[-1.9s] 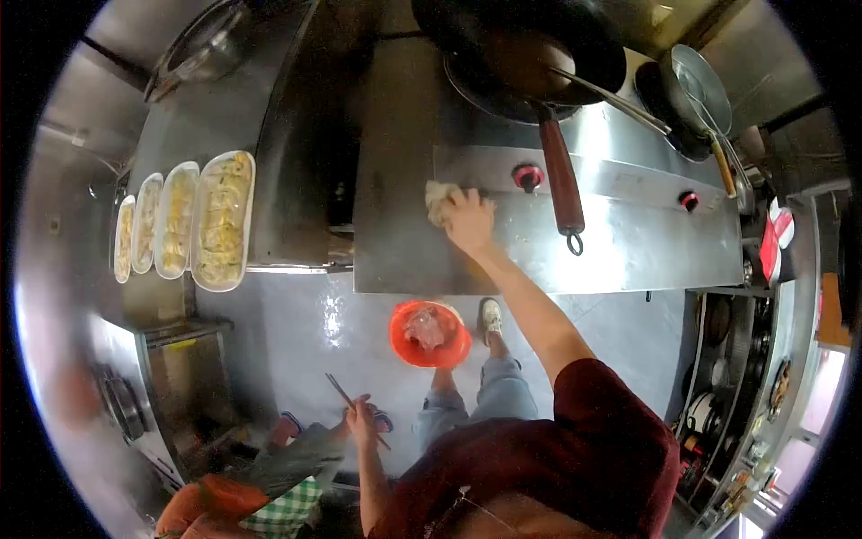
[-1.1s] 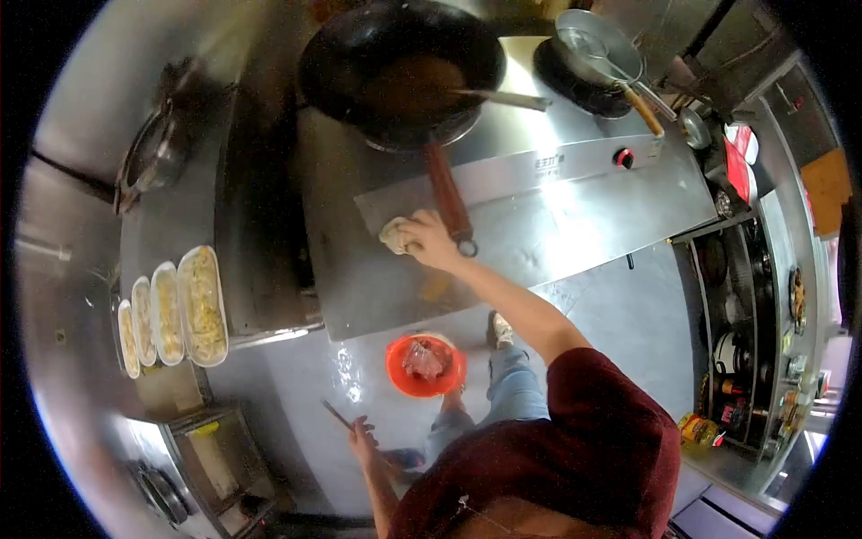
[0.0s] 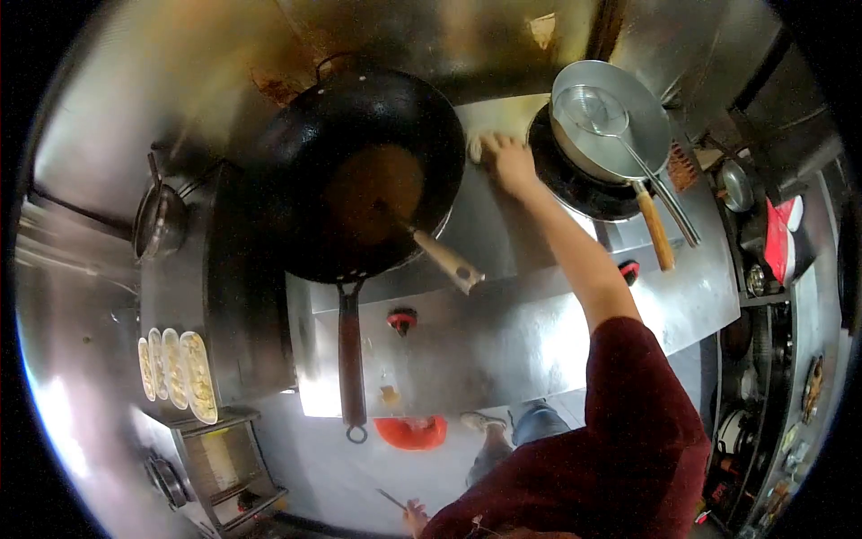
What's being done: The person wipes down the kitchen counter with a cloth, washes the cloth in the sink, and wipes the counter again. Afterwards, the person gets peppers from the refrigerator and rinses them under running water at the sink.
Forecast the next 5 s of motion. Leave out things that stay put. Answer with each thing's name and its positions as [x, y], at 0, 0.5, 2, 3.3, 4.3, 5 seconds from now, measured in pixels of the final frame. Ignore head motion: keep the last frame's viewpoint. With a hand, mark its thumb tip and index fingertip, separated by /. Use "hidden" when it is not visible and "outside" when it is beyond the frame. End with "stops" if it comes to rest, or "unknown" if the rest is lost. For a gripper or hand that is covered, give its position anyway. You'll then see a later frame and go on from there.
beige cleaning cloth: [481, 148] [503, 227] [486, 99] [709, 277] [690, 182] [690, 313]
pair of wooden chopsticks: [401, 505] [392, 491] [422, 495] [515, 470] [547, 455] [530, 492]
left hand: [406, 496]/[413, 495] [399, 483]/[407, 482] [435, 489]/[442, 489] [528, 466]/[532, 468] [550, 446]/[555, 449] [534, 482]/[537, 483]
right hand: [494, 161]/[486, 138] [525, 204]/[529, 177] [478, 110]/[477, 103] [711, 300]/[710, 283] [696, 197]/[691, 185] [687, 338]/[691, 320]

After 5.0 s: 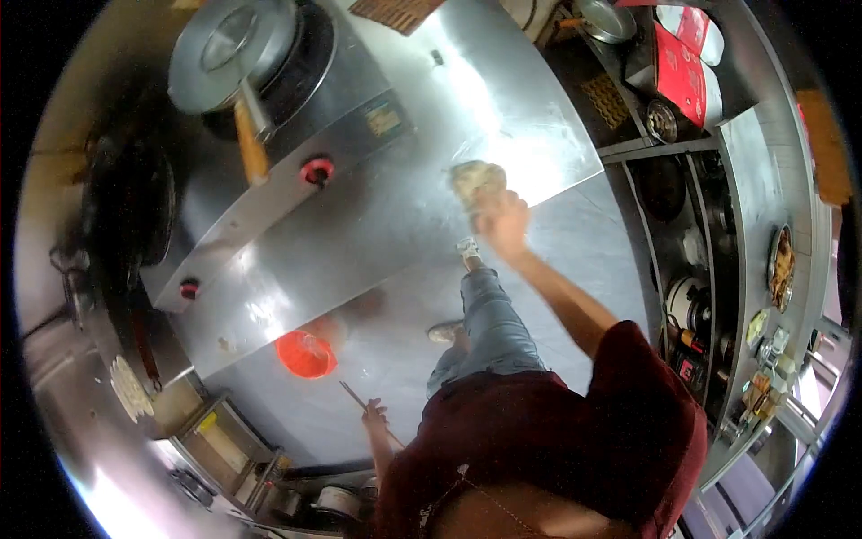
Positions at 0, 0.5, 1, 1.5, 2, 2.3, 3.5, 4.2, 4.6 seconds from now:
beige cleaning cloth: [477, 183] [439, 153] [329, 205] [358, 42] [336, 50] outside [344, 115] [370, 144] [273, 176]
pair of wooden chopsticks: [369, 411] [386, 437] [379, 416] [377, 411] [352, 415] [385, 410] [390, 395] [395, 402] [399, 412]
left hand: [368, 400]/[379, 401] [388, 434]/[399, 428] [380, 411]/[393, 406] [379, 409]/[392, 406] [348, 406]/[359, 401] [391, 400]/[399, 397] [382, 383]/[394, 380] [382, 386]/[393, 381] [388, 402]/[399, 396]
right hand: [482, 218]/[480, 193] [456, 173]/[450, 162] [350, 219]/[332, 207] [361, 65]/[363, 55] [341, 45]/[340, 40] outside [373, 126]/[358, 124] [381, 151]/[363, 152] [287, 178]/[269, 179]

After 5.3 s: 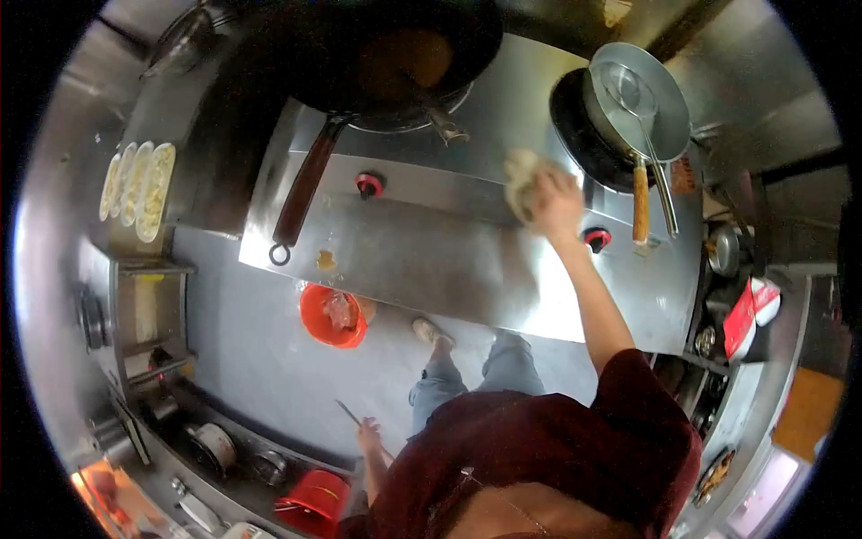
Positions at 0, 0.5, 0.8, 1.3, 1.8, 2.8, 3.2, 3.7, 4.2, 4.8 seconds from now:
beige cleaning cloth: [523, 185] [527, 85] [543, 33] [549, 35] [448, 139] [623, 211] [665, 257] [597, 273] [423, 234] [541, 271]
pair of wooden chopsticks: [364, 429] [350, 384] [359, 424] [353, 413] [339, 409] [331, 387] [344, 409] [357, 421] [294, 409] [317, 427]
left hand: [365, 419]/[376, 419] [353, 373]/[362, 376] [366, 417]/[375, 419] [354, 401]/[364, 402] [343, 401]/[353, 401] [334, 374]/[343, 376] [345, 401]/[355, 400] [360, 413]/[370, 414] [297, 400]/[306, 402] [321, 421]/[331, 425]
right hand: [537, 196]/[539, 176] [526, 94]/[533, 84] [533, 39]/[540, 33] [534, 37]/[540, 30] [447, 160]/[444, 138] [624, 225]/[629, 215] [668, 256]/[672, 246] [581, 275]/[591, 261] [407, 246]/[410, 229] [528, 284]/[539, 268]

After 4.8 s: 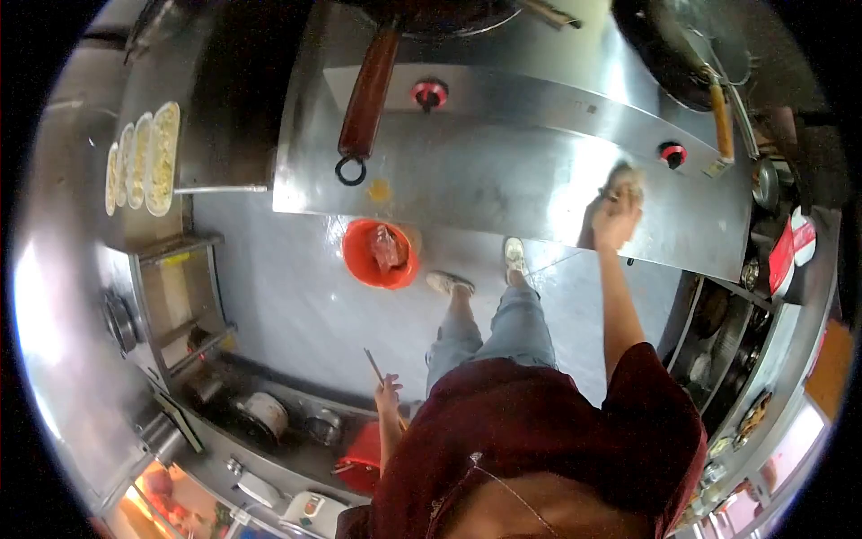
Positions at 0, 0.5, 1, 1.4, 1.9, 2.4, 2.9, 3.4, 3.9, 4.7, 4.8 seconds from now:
beige cleaning cloth: [624, 186] [347, 195] [355, 230] [474, 171] [359, 133] [365, 145] [275, 211] [306, 174] [323, 71] [310, 33] [284, 73]
pair of wooden chopsticks: [382, 381] [372, 408] [348, 403] [333, 369] [337, 363] [331, 361] [346, 386] [313, 369] [284, 353] [290, 339] [289, 345]
left hand: [387, 374]/[396, 376] [375, 400]/[386, 401] [348, 395]/[359, 393] [334, 358]/[344, 359] [339, 355]/[350, 357] [333, 355]/[345, 355] [347, 377]/[360, 380] [312, 359]/[324, 360] [285, 344]/[297, 345] [293, 334]/[304, 336] [291, 341]/[303, 342]
right hand: [611, 200]/[621, 183] [346, 220]/[333, 207] [371, 217]/[361, 219] [460, 181]/[473, 152] [350, 151]/[338, 133] [376, 157]/[357, 145] [271, 227]/[262, 221] [310, 204]/[296, 183] [299, 70]/[311, 50] [294, 43]/[296, 34] [278, 85]/[274, 76]

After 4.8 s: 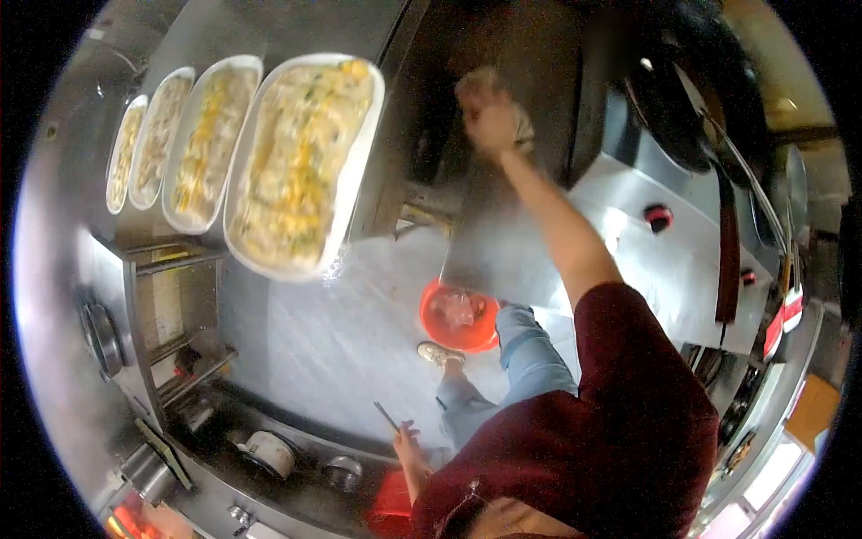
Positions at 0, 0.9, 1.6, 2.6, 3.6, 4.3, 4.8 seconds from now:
beige cleaning cloth: [488, 102] [667, 322] [465, 322] [235, 338] [118, 125] [148, 113] [138, 107]
pair of wooden chopsticks: [397, 429] [388, 465] [394, 493] [169, 396] [94, 127] [124, 113] [145, 101]
left hand: [404, 425]/[413, 424] [389, 452]/[394, 451] [397, 485]/[401, 481] [185, 384]/[190, 378] [111, 122]/[115, 124] [131, 111]/[133, 117] [137, 104]/[147, 102]
right hand: [472, 114]/[468, 97] [676, 314]/[697, 303] [453, 341]/[439, 331] [228, 320]/[221, 324] [119, 111]/[119, 116] [150, 101]/[152, 104] [135, 106]/[140, 105]

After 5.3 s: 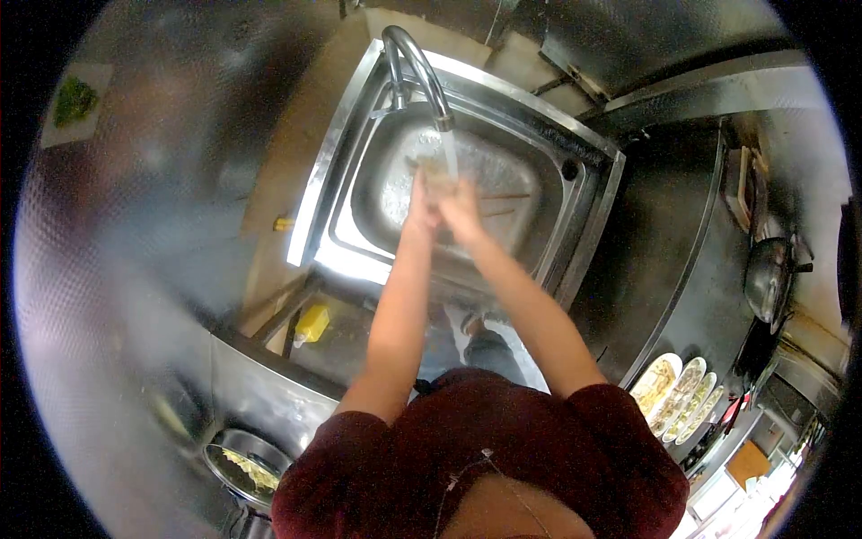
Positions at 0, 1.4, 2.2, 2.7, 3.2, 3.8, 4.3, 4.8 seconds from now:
beige cleaning cloth: [435, 186] [446, 198] [458, 196] [469, 187] [444, 235] [462, 171] [438, 215] [453, 159]
left hand: [420, 164]/[446, 163] [438, 159]/[460, 161] [445, 177]/[460, 175] [459, 150]/[467, 157] [454, 172]/[466, 174] [452, 144]/[451, 146] [435, 174]/[451, 176] [463, 167]/[444, 159]
right hand: [431, 193]/[436, 181] [445, 201]/[448, 179] [446, 185]/[452, 178] [477, 186]/[492, 158] [434, 256]/[437, 249] [480, 152]/[500, 148] [430, 241]/[431, 233] [481, 160]/[489, 161]

